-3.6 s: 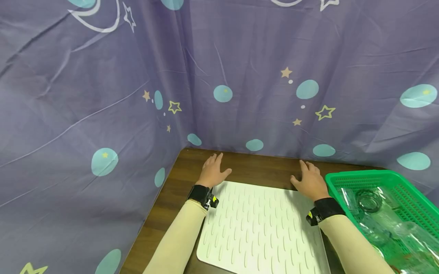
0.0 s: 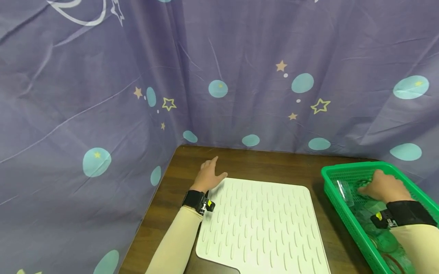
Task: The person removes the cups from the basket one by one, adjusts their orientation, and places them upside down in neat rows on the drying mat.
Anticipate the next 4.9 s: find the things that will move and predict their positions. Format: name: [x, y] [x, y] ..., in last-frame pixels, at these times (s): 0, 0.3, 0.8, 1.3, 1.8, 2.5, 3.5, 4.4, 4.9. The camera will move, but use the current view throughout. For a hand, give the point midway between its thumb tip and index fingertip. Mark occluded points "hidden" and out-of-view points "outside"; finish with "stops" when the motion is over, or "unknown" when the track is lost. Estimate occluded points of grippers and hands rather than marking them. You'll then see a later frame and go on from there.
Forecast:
small smoky gray glass: [364, 189] [363, 184] [362, 169] [329, 161] [285, 170] [252, 179] [229, 180] stops
left hand: [225, 165] [227, 166] [229, 166] [232, 164] [247, 168] [258, 180] [233, 182] stops
right hand: [374, 186] [372, 183] [371, 167] [337, 160] [296, 164] [261, 170] [275, 177] [325, 176] [356, 179]

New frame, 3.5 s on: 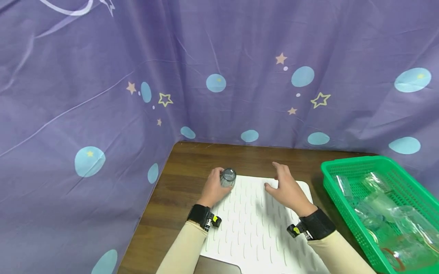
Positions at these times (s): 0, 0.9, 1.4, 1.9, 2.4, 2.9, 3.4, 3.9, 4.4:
small clear glass: [344, 187] [344, 187] [344, 187] [344, 187] [342, 182] [343, 182] [344, 182] [356, 173] [326, 167]
left hand: [232, 179] [230, 180] [230, 180] [230, 180] [230, 179] [230, 170] [247, 168] [252, 170] [253, 171]
right hand: [274, 174] [325, 172] [356, 175] [353, 184] [350, 188] [351, 190] [352, 189] [365, 170] [335, 165]

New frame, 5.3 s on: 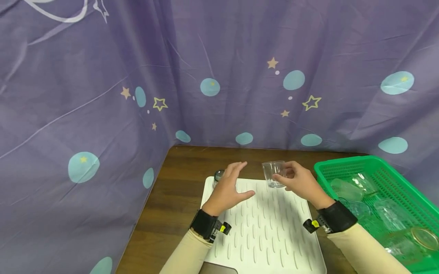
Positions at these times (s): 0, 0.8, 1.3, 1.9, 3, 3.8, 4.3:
small clear glass: [274, 174] [259, 181] [254, 183] [250, 183] [254, 185] stops
left hand: [255, 178] [258, 183] [255, 182] [251, 177] [222, 164] [225, 167] [225, 168]
right hand: [283, 172] [269, 172] [268, 178] [258, 188] [259, 184] [258, 180] [259, 180]

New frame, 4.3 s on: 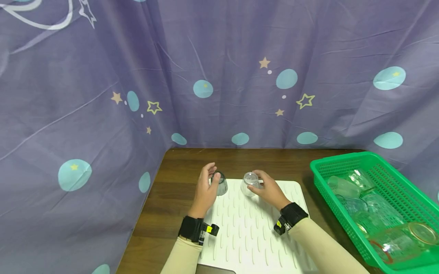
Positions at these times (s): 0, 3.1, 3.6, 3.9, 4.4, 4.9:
large clear tumbler: [381, 210] [375, 202] [378, 201] [380, 200] [364, 182] [310, 182]
left hand: [220, 169] [219, 174] [219, 175] [221, 174] [226, 175] [236, 178]
right hand: [255, 180] [389, 211] unknown

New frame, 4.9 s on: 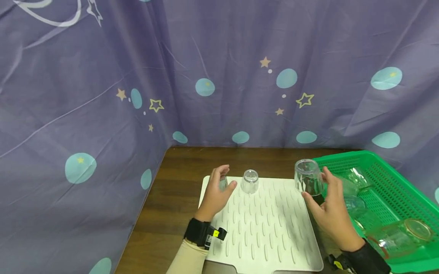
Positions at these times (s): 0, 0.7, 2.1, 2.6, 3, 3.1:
large clear tumbler: [309, 178] [266, 191] [274, 189] [283, 184] stops
left hand: [237, 175] [261, 191] [253, 195] [232, 186] [222, 176] [221, 175]
right hand: [319, 183] [278, 198] [284, 184] [290, 179] stops

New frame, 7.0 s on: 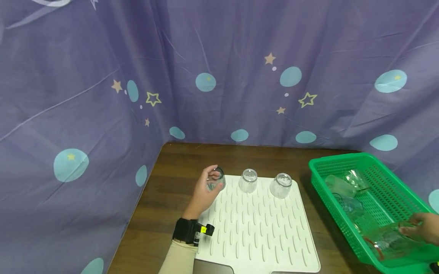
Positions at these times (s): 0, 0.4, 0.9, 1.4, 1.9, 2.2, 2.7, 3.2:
tall amber glass: hidden hidden hidden [382, 186] [322, 184] [293, 187] [261, 195] [244, 204]
left hand: [224, 175] [225, 176] [230, 176] [231, 177] [236, 180] [244, 186] [253, 196] [251, 205]

